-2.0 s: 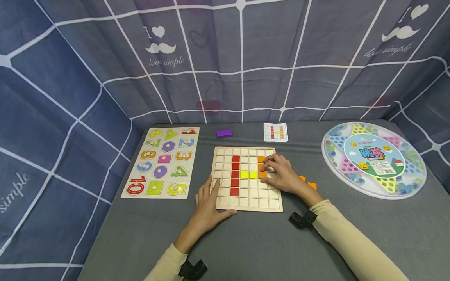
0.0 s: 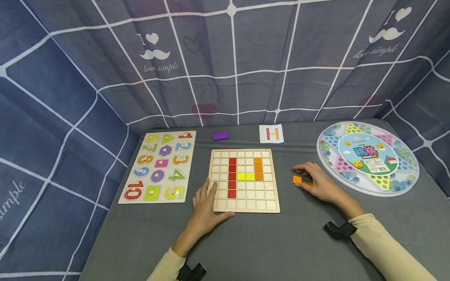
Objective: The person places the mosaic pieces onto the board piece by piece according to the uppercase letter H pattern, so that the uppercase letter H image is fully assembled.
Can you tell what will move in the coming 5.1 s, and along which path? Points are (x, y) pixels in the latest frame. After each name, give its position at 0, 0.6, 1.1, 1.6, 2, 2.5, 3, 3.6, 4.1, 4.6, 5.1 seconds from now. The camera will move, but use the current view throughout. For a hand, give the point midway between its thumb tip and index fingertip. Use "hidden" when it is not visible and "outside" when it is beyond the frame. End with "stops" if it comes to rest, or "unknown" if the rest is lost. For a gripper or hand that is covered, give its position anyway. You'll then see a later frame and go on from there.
orange square mosaic tile: (297, 180) (297, 179) (297, 180) (290, 179) (263, 182) (258, 184) stops
right hand: (295, 178) (296, 178) (296, 178) (287, 178) (259, 184) (255, 186) (255, 184) (269, 186) (304, 189) stops

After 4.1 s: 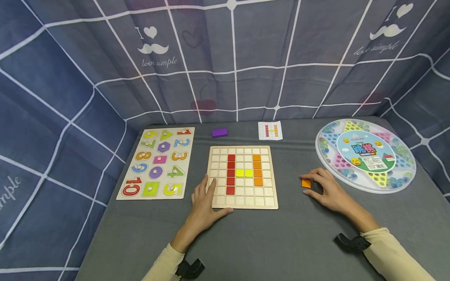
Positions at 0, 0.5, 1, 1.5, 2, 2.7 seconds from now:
orange square mosaic tile: (307, 183) (306, 183) (306, 183) (273, 187) (258, 191) (258, 190)
right hand: (303, 186) (305, 185) (305, 185) (272, 189) (256, 193) (256, 194)

